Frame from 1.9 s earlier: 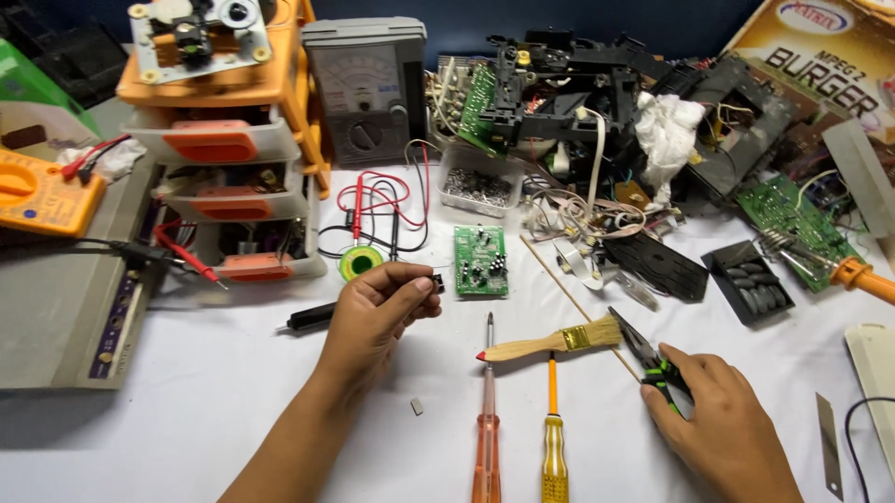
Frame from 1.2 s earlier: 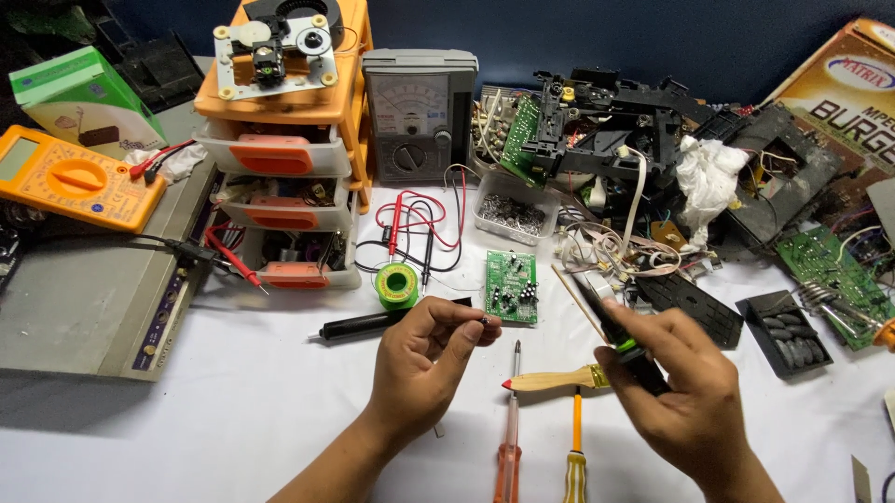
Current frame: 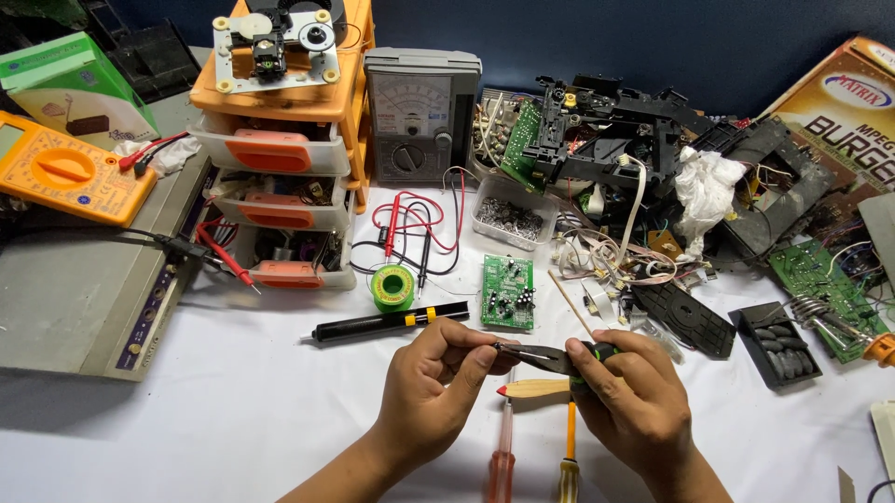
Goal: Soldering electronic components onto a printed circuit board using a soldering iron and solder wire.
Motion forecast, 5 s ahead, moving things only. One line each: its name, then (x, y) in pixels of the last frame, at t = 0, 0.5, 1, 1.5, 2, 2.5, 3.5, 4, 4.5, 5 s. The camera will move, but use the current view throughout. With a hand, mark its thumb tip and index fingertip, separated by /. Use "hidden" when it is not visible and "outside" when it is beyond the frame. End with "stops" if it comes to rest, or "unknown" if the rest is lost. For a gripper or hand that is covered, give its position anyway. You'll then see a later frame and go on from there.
green and black needle-nose pliers: (579, 363) (571, 372) (571, 373) (572, 373) (578, 372) (595, 378) (595, 374) (595, 373) (595, 374) (615, 361)
tiny black capacitor: (496, 347) (495, 344) (496, 341) (495, 341) (498, 343) (502, 351) (504, 353) (502, 350) (504, 350) (478, 330)
left hand: (488, 354)/(492, 347) (481, 354)/(490, 341) (480, 348)/(489, 341) (480, 348)/(489, 340) (483, 351)/(491, 345) (499, 361)/(505, 342) (490, 354)/(501, 345) (494, 350)/(499, 343) (496, 355)/(502, 345) (475, 336)/(480, 323)
right hand: (576, 366)/(575, 341) (567, 377)/(562, 343) (571, 382)/(562, 343) (573, 386)/(564, 345) (580, 381)/(572, 348) (596, 375)/(593, 357) (600, 370)/(593, 355) (593, 371)/(588, 354) (593, 368)/(590, 356) (616, 367)/(615, 343)

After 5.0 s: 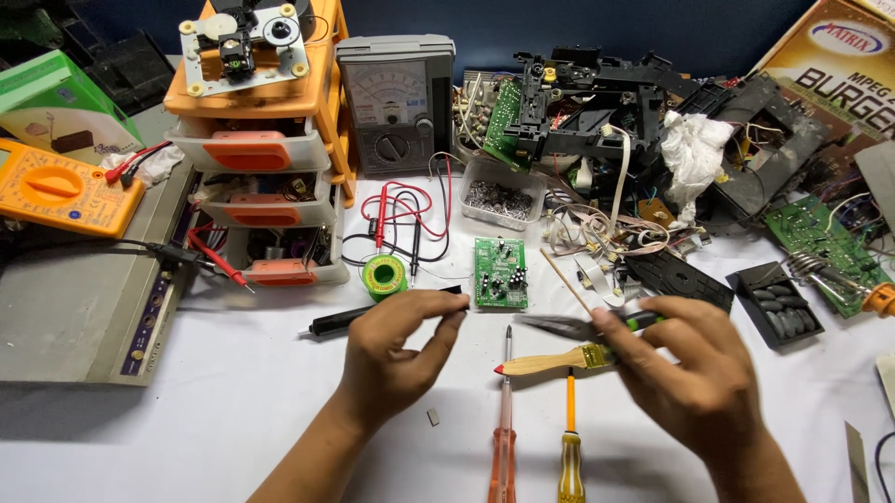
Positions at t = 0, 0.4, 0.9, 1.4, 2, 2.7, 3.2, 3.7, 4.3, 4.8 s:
green and black needle-nose pliers: (601, 331) (696, 394) (688, 395) (702, 395) stops
small green circuit board: (499, 272) (499, 272) (499, 272) (499, 272) (500, 278) (532, 292) (535, 299) (535, 301) (531, 302) (520, 312)
tiny black capacitor: (463, 310) (459, 299) (460, 297) (459, 299) (450, 290) (483, 327) stops
left hand: (460, 317)/(464, 303) (452, 301)/(459, 290) (457, 302)/(455, 297) (457, 306)/(458, 297) (443, 293)/(449, 284) (482, 337)/(484, 327) (479, 339)/(483, 329) (479, 339)/(482, 328) (475, 336)/(478, 327) (484, 340)/(487, 327)
right hand: (604, 337)/(600, 313) (694, 412)/(705, 364) (675, 413)/(693, 375) (539, 317)/(541, 285) (509, 320)/(500, 231) (537, 338)/(550, 248) (532, 350)/(562, 253) (532, 354)/(564, 253) (533, 354)/(571, 234) (549, 292)/(542, 264)

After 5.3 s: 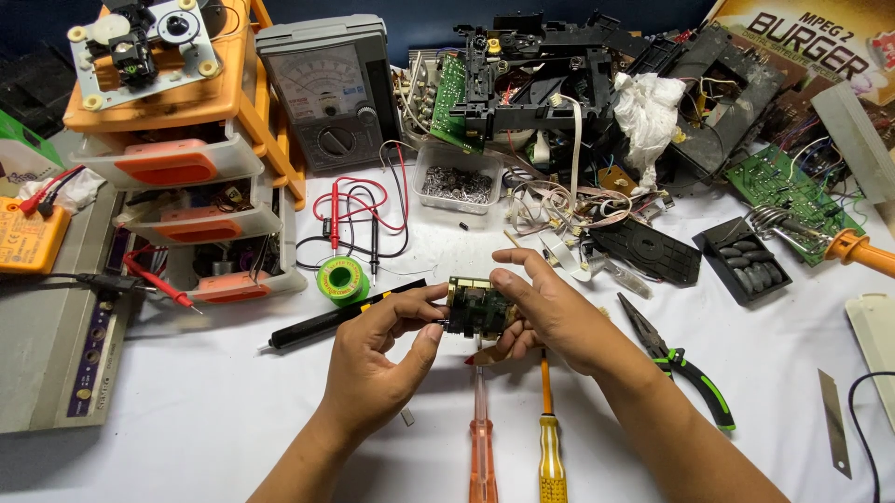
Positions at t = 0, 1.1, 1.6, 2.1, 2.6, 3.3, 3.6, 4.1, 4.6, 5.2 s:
small green circuit board: (480, 307) (479, 279) (483, 277) (482, 277) (482, 258) (471, 270) stops
tiny black capacitor: (439, 321) (425, 323) (428, 323) (430, 322) (442, 314) (443, 310) (449, 312) (454, 316) stops
left hand: (438, 332)/(440, 319) (424, 332)/(427, 321) (427, 330)/(430, 322) (429, 330)/(432, 320) (441, 320)/(444, 309) (443, 316)/(440, 308) (447, 316)/(444, 310) (453, 319)/(450, 318) stops
right hand: (496, 274)/(488, 263) (495, 320)/(504, 225) (496, 330)/(518, 226) (495, 330)/(514, 229) (491, 302)/(501, 215) (484, 295)/(480, 246) (461, 321)/(462, 305) (464, 316)/(467, 316) stops

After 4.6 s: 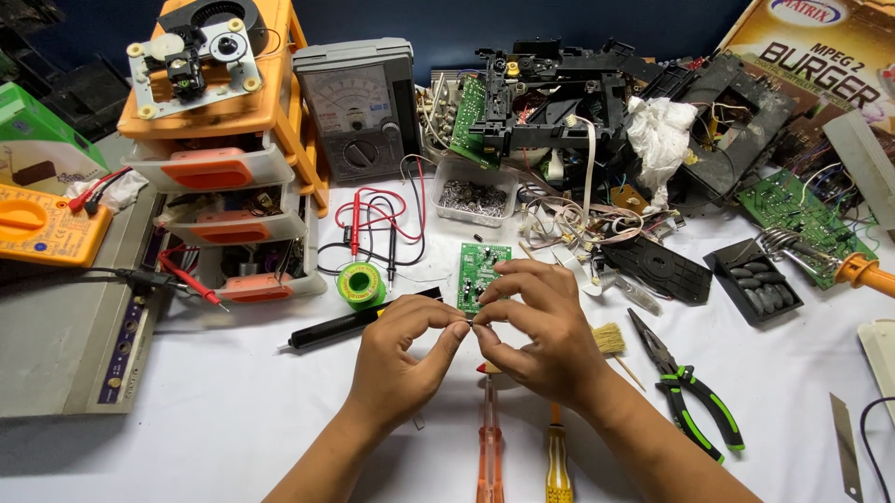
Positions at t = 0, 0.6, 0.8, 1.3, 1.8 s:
tiny black capacitor: (468, 321) (472, 324) (456, 312) (463, 296) hidden
left hand: (465, 325)/(462, 333) (470, 329)/(469, 321) (457, 316)/(457, 309) (453, 299)/(464, 290) (472, 290)/(477, 288)
right hand: (476, 325)/(481, 326) (479, 326)/(481, 327) (499, 303)/(495, 280) (505, 309)/(495, 269) (629, 289)/(640, 238)

